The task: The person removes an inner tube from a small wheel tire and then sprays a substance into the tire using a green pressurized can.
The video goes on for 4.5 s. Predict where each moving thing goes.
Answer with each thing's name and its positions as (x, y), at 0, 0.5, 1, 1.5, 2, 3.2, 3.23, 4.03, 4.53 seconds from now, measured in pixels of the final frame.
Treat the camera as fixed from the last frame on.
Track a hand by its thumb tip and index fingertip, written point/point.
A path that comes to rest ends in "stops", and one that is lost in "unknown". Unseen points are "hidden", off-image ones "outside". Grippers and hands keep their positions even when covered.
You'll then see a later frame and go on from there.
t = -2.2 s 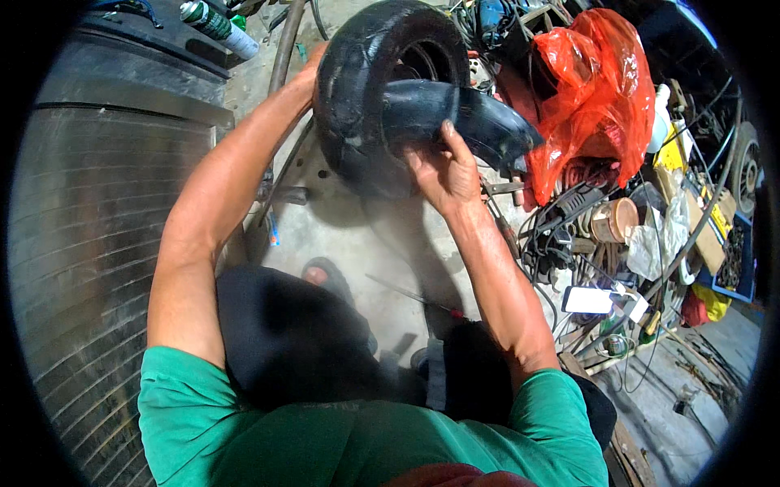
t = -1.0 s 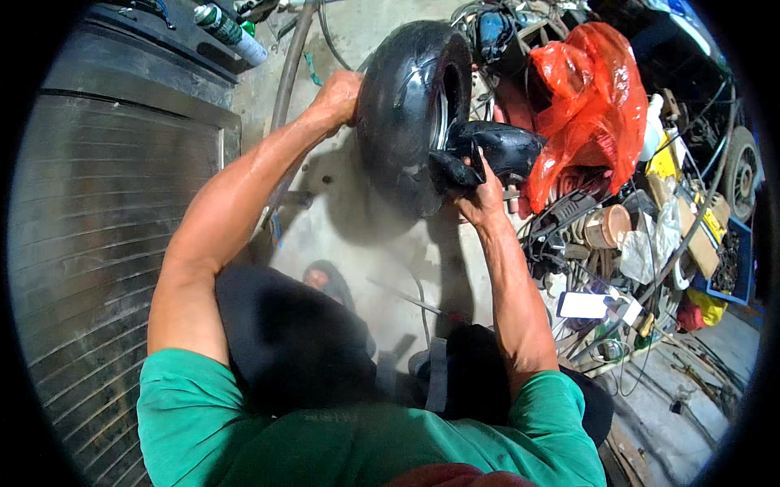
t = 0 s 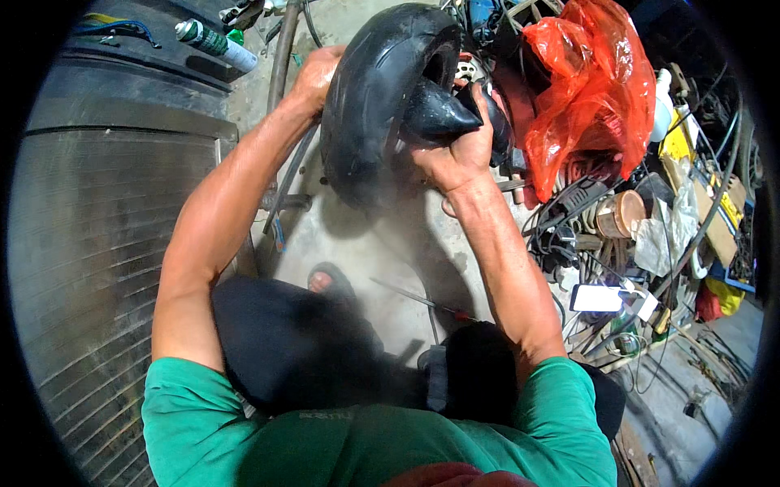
small wheel with black tire: (388, 100) (366, 100) (364, 101) (403, 103) (402, 132) (444, 127) (442, 127) (386, 119) (385, 123)
black rubber inner tube: (445, 112) (420, 170) (405, 172) (442, 204) (454, 227) (475, 241) (473, 242) (433, 250) (449, 254)
left hand: (366, 57)/(368, 58) (343, 51)/(349, 59) (339, 52)/(352, 59) (398, 51)/(396, 59) (375, 111)/(361, 106) (404, 97)/(389, 96) (397, 106)/(384, 106) (368, 88)/(375, 87) (358, 78)/(360, 88)
right hand: (477, 83)/(429, 68) (475, 164)/(428, 159) (461, 183)/(369, 220) (404, 154)/(416, 113) (398, 180)/(389, 157) (424, 179)/(415, 149) (420, 176)/(410, 149) (389, 148)/(382, 140) (422, 187)/(423, 179)

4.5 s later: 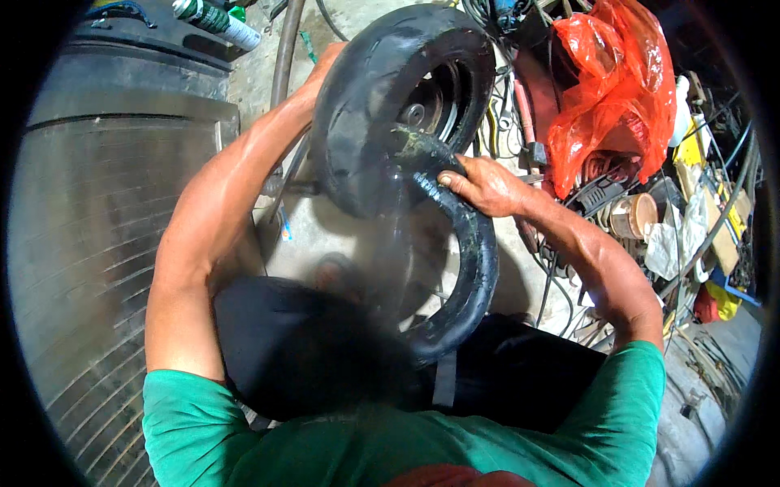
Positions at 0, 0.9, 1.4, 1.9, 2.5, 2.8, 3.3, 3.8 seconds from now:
small wheel with black tire: (402, 107) (408, 108) (401, 119) (365, 134) (319, 140) (306, 145) (312, 145) (356, 111)
black rubber inner tube: (469, 250) (480, 264) (472, 271) (358, 217) (378, 212) (388, 210) (403, 206) (406, 255)
left hand: (374, 58)/(376, 68) (383, 58)/(399, 63) (378, 79)/(382, 87) (314, 126)/(312, 124) (277, 157)/(278, 142) (269, 163)/(270, 150) (269, 163)/(272, 154) (319, 107)/(318, 100)
right hand: (444, 179)/(442, 169) (413, 141)/(404, 128) (404, 197)/(397, 168) (369, 251)/(369, 203) (325, 258)/(329, 212) (309, 246)/(317, 205) (308, 244)/(311, 193) (318, 218)/(336, 172)

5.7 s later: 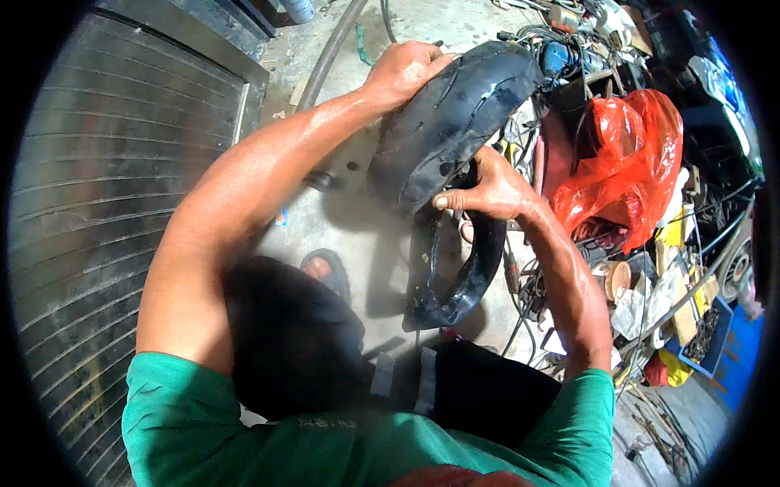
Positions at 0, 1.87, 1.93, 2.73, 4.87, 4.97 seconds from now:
small wheel with black tire: (453, 124) (476, 125) (476, 125) (462, 122) (419, 164) (413, 167)
black rubber inner tube: (469, 268) (489, 275) (489, 275) (465, 272) (447, 161) (432, 167)
left hand: (459, 59)/(442, 67) (475, 68)/(452, 75) (474, 67)/(452, 75) (448, 62)/(435, 75) (334, 229)/(339, 219) (335, 234)/(339, 225)
right hand: (441, 200)/(433, 154) (456, 210)/(437, 155) (456, 210)/(436, 153) (453, 188)/(450, 156) (486, 249)/(464, 235) (466, 263)/(444, 254)

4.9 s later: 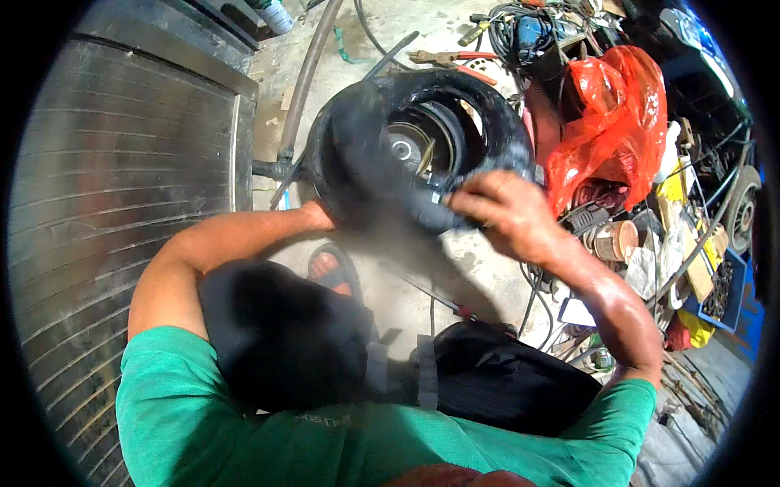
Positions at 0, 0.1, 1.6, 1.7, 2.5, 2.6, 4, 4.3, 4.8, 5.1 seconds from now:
small wheel with black tire: (408, 152) (403, 156) (395, 160) (395, 160) (395, 160) (395, 160) (395, 160) (398, 159) (397, 161) (398, 166)
black rubber inner tube: (427, 134) (417, 146) (402, 140) (394, 141) (381, 141) (382, 140) (391, 128) (390, 132) (393, 136) (390, 139)
left hand: (335, 227)/(338, 217) (337, 232)/(340, 223) (318, 167)/(313, 183) (318, 173)/(311, 190) (372, 200)/(370, 186) (373, 196)/(371, 180) (384, 178)/(383, 162) (385, 178)/(384, 160) (390, 194)/(391, 175) (400, 241)/(396, 203)
right hand: (480, 213)/(454, 201) (465, 234)/(441, 227) (497, 121)/(499, 115) (485, 127)/(491, 119) (410, 194)/(412, 182) (413, 189)/(416, 179) (434, 247)/(425, 214) (434, 230)/(428, 213) (442, 248)/(434, 213) (447, 251)/(442, 217)

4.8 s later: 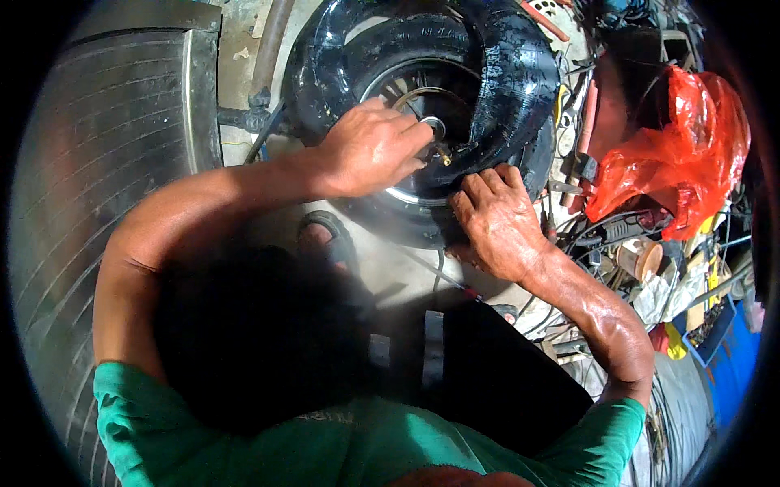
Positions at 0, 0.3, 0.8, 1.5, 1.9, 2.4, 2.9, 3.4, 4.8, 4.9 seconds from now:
small wheel with black tire: (429, 129) (428, 136) (423, 150) (423, 165) (420, 173) (424, 173) (424, 174) (420, 176) (433, 168) (426, 165)
black rubber inner tube: (424, 85) (418, 87) (405, 96) (397, 114) (390, 119) (412, 111) (397, 116) (393, 120) (424, 142) (410, 142)
left hand: (411, 166)/(415, 143) (417, 232)/(416, 176) (410, 199)/(418, 169) (406, 251)/(414, 211) (384, 248)/(399, 210) (397, 189)/(404, 184) (356, 261)/(403, 213) (368, 251)/(385, 228) (351, 169)/(366, 132) (287, 55)/(278, 53)
right hand: (466, 243)/(465, 200) (471, 246)/(474, 205) (470, 250)/(458, 188) (464, 267)/(456, 208) (453, 279)/(451, 220) (420, 277)/(433, 225) (425, 274)/(438, 231) (437, 278)/(424, 216) (435, 260)/(434, 219) (431, 256)/(429, 214)

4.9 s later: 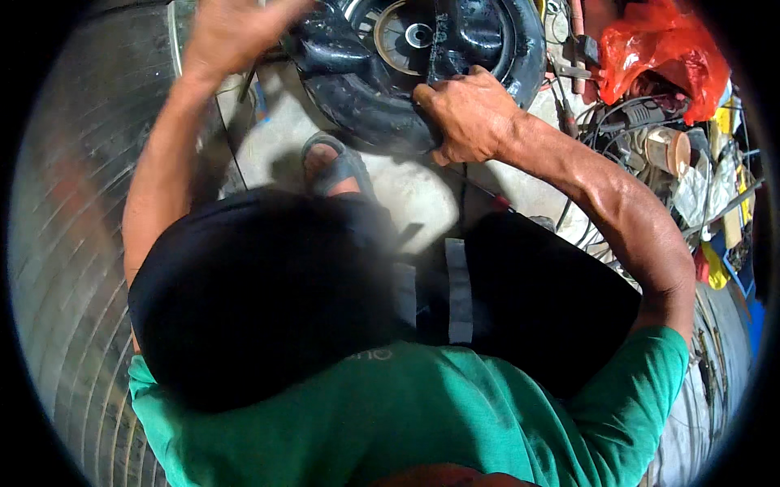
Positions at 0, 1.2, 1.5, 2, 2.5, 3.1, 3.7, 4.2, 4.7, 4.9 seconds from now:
small wheel with black tire: (420, 46) (445, 69) (439, 62) (443, 62) (436, 83) (394, 28) (393, 115) (440, 65) (450, 64) (438, 60)
black rubber inner tube: (402, 34) (407, 33) (406, 31) (453, 18) (461, 68) (349, 28) (364, 109) (442, 26) (414, 34) (397, 29)
green and white spray can: hidden hidden outside (339, 43) (499, 16) (576, 92) (531, 88) outside outside outside
left hand: outside outside outside (398, 1)/outside (631, 100)/(648, 66) (729, 137)/(717, 78) (642, 186)/(634, 130) outside (209, 28)/outside (224, 17)/outside
right hand: (445, 148)/(435, 104) (457, 182)/(451, 139) (460, 172)/(450, 132) (470, 175)/(457, 128) (436, 152)/(430, 137) (438, 174)/(423, 133) (436, 172)/(429, 138) (433, 175)/(419, 128) (456, 172)/(451, 126) (456, 169)/(451, 120)

